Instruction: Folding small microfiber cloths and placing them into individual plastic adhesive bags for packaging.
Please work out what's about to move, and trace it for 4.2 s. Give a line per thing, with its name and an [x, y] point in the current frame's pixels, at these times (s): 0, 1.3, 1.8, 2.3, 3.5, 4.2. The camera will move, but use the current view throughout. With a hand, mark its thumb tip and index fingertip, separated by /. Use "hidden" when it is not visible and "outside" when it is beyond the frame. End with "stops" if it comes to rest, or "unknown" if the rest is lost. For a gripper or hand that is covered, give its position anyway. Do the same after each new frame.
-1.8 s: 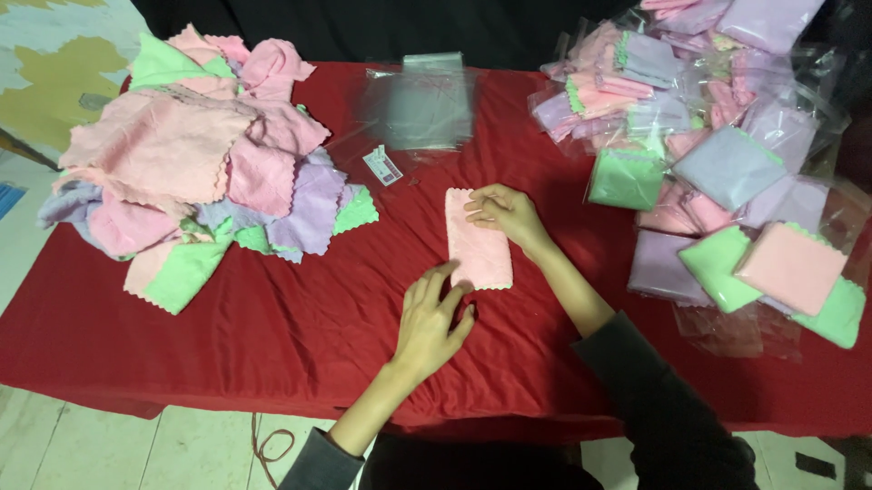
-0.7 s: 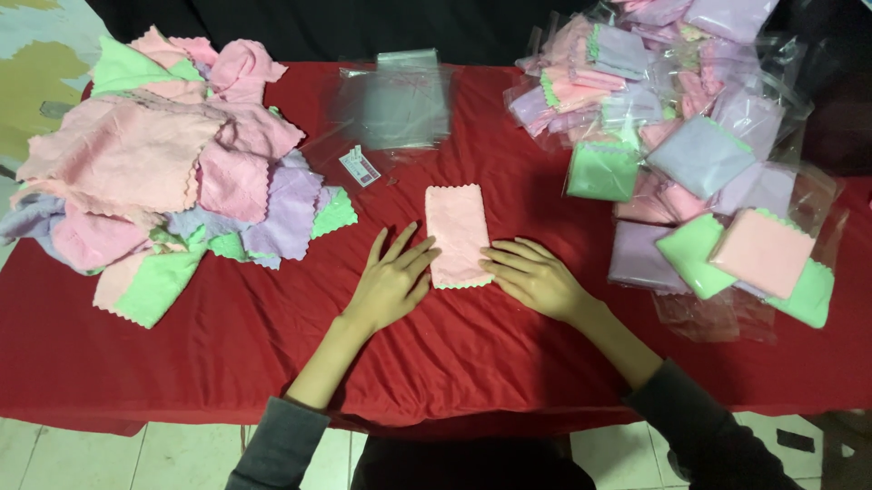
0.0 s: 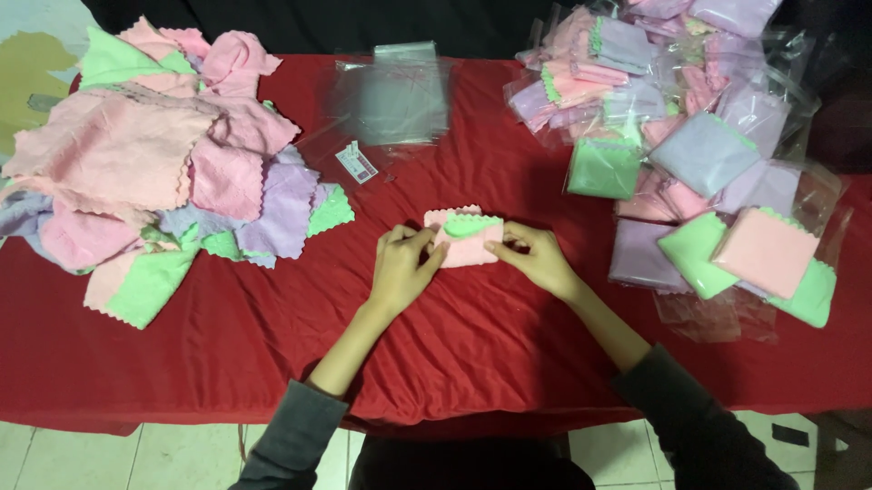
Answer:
clear plastic adhesive bag: hidden hidden [379, 108] [370, 42] [434, 276] [431, 274]
left hand: [445, 249]/[438, 250] [408, 178]/[398, 181] [384, 121]/[373, 114] [362, 40]/[360, 23] [395, 280]/[405, 276] [392, 278]/[399, 275]
right hand: [489, 248]/[488, 239] [515, 201]/[511, 187] [515, 207]/[510, 190] [515, 208]/[510, 187] [473, 261]/[465, 242] [471, 246]/[469, 238]

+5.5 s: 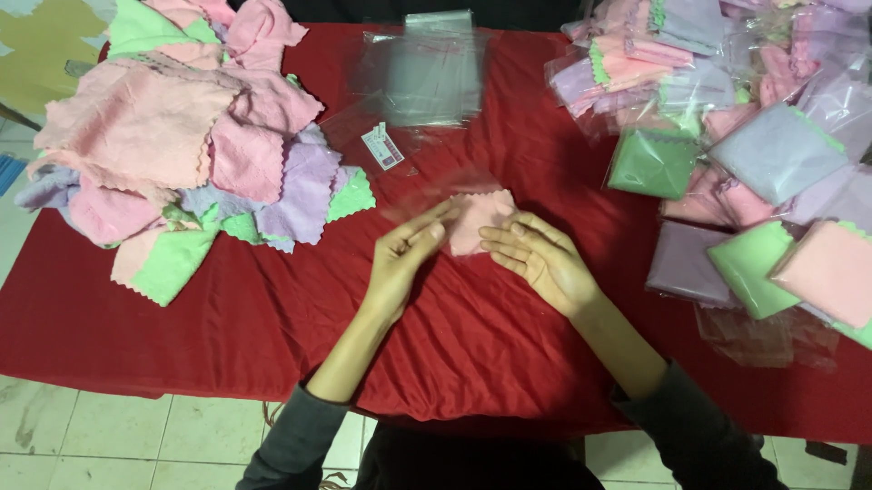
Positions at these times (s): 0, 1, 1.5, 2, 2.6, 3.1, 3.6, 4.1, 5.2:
pink and green microfiber cloth: [481, 220] [521, 209] [509, 238] [509, 231] [512, 239] [516, 234] [506, 234] [499, 240] [458, 220]
clear plastic adhesive bag: [439, 207] [404, 162] [429, 174] [438, 179] [431, 195] [435, 210] [440, 223] [438, 213] [439, 211]
left hand: [442, 225]/[449, 204] [377, 181]/[388, 172] [401, 190]/[415, 184] [427, 204]/[443, 190] [459, 226]/[459, 182] [480, 250]/[464, 191] [490, 262]/[467, 195] [479, 248]/[470, 195] [454, 223]/[440, 188]
right hand: [516, 225]/[504, 223] [529, 220]/[554, 180] [514, 230]/[524, 205] [519, 223]/[530, 192] [504, 238]/[535, 183] [511, 228]/[550, 184] [511, 238]/[553, 186] [493, 246]/[531, 187] [487, 250]/[475, 234]

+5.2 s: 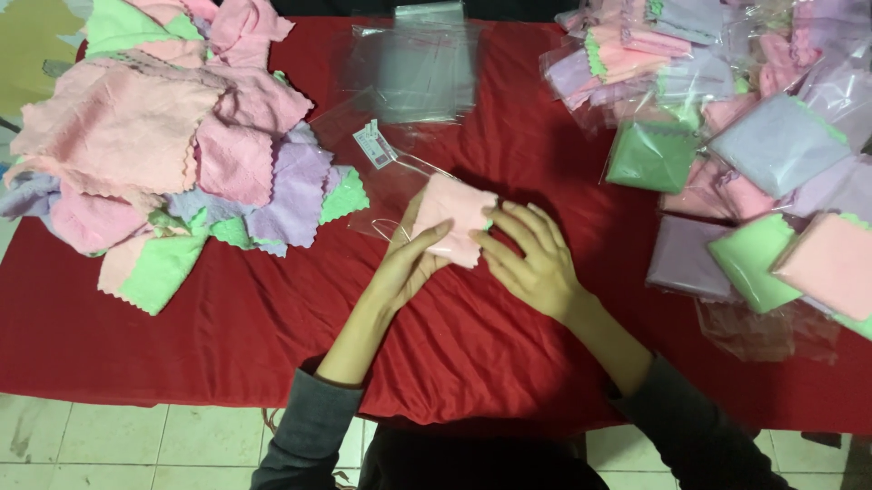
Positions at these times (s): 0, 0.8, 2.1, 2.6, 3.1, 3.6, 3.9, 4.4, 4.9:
pink and green microfiber cloth: [454, 219] [444, 217] [439, 220] [459, 229] [435, 197] [479, 215] [615, 72] [640, 55] [672, 32]
clear plastic adhesive bag: [433, 211] [427, 196] [441, 222] [480, 233] [447, 180] [484, 188] [631, 76] [648, 53] [671, 23]
left hand: [449, 224]/[434, 187] [422, 216]/[452, 202] [396, 199]/[442, 186] [438, 222]/[435, 198] [416, 214]/[403, 196] [445, 224]/[445, 197] [412, 207]/[419, 192] [396, 208]/[403, 191] [370, 205]/[378, 185]
right hand: [484, 250]/[471, 235] [441, 302]/[438, 247] [449, 283]/[440, 242] [513, 231]/[494, 221] [541, 199]/[530, 180] [513, 221]/[509, 204] [668, 97]/[673, 79] unknown

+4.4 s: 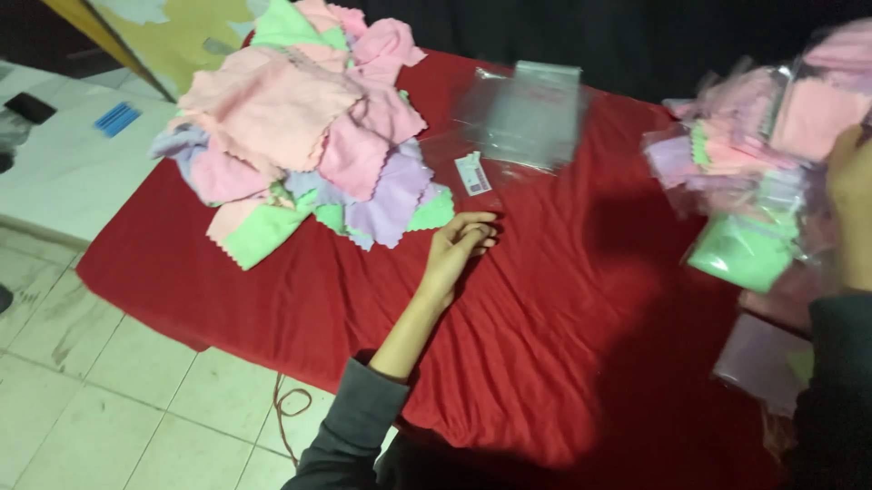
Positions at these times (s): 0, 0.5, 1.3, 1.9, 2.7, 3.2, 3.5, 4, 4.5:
pink and green microfiber cloth: [751, 153] [792, 141] [792, 141] [671, 194] outside [840, 179] stops
clear plastic adhesive bag: [759, 153] [792, 133] [792, 133] [662, 180] [870, 174] [837, 179] stops
pink and green microfiber cloth: [270, 106] [270, 106] [272, 105] [279, 97] [290, 123] [297, 129] [436, 232] [516, 265] [560, 320]
left hand: [483, 232]/[493, 218] [458, 223]/[472, 208] [306, 153]/[297, 144] [256, 82]/[252, 89] [336, 167]/[333, 163] [386, 194]/[380, 189] [517, 276]/[514, 271] [450, 283]/[464, 271] [454, 253]/[409, 264]

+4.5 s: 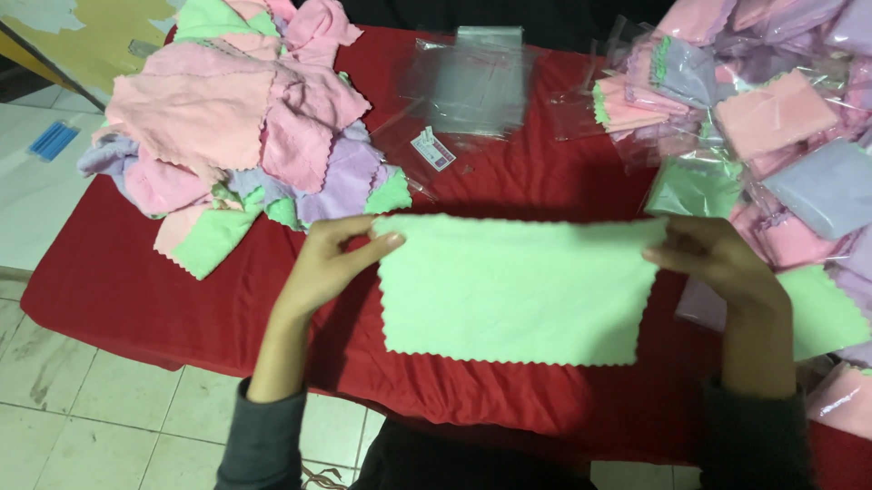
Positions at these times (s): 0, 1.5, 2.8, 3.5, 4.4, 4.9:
pink and green microfiber cloth: [515, 289] [519, 238] [550, 243] [553, 243] [515, 239] [513, 238]
left hand: [399, 237]/[353, 254] [420, 189]/[413, 185] [534, 198]/[530, 179] [514, 281]/[506, 207] [449, 213]/[446, 183] [461, 221]/[465, 195]
right hand: [646, 254]/[695, 254] [422, 279]/[422, 270] [539, 281]/[529, 282] [610, 232]/[623, 229] [503, 220]/[510, 216] [504, 228]/[496, 221]

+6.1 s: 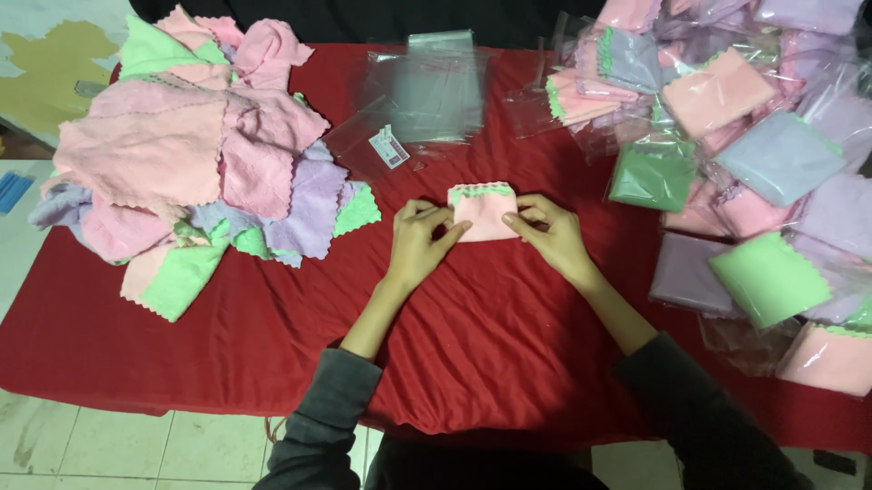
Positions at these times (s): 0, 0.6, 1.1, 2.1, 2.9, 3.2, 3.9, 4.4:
clear plastic adhesive bag: hidden hidden hidden [404, 93] outside [367, 20] [472, 253] [469, 247]
clear plastic bag with barcode label: [388, 147] [388, 147] [388, 147] [388, 147] [346, 130] [379, 128] [390, 144] [390, 144]
left hand: [466, 227]/[456, 229] [464, 216]/[447, 215] [468, 218]/[470, 185] [412, 108]/[415, 95] [298, 6]/outside [333, 79]/[341, 57] [392, 197]/[466, 234] [441, 232]/[445, 227]
right hand: [509, 218]/[511, 207] [514, 204]/[520, 198] [495, 221]/[491, 191] [560, 195]/[560, 172] [558, 197]/[557, 171] [550, 194]/[552, 166] [513, 231]/[509, 224] [507, 232]/[505, 224]

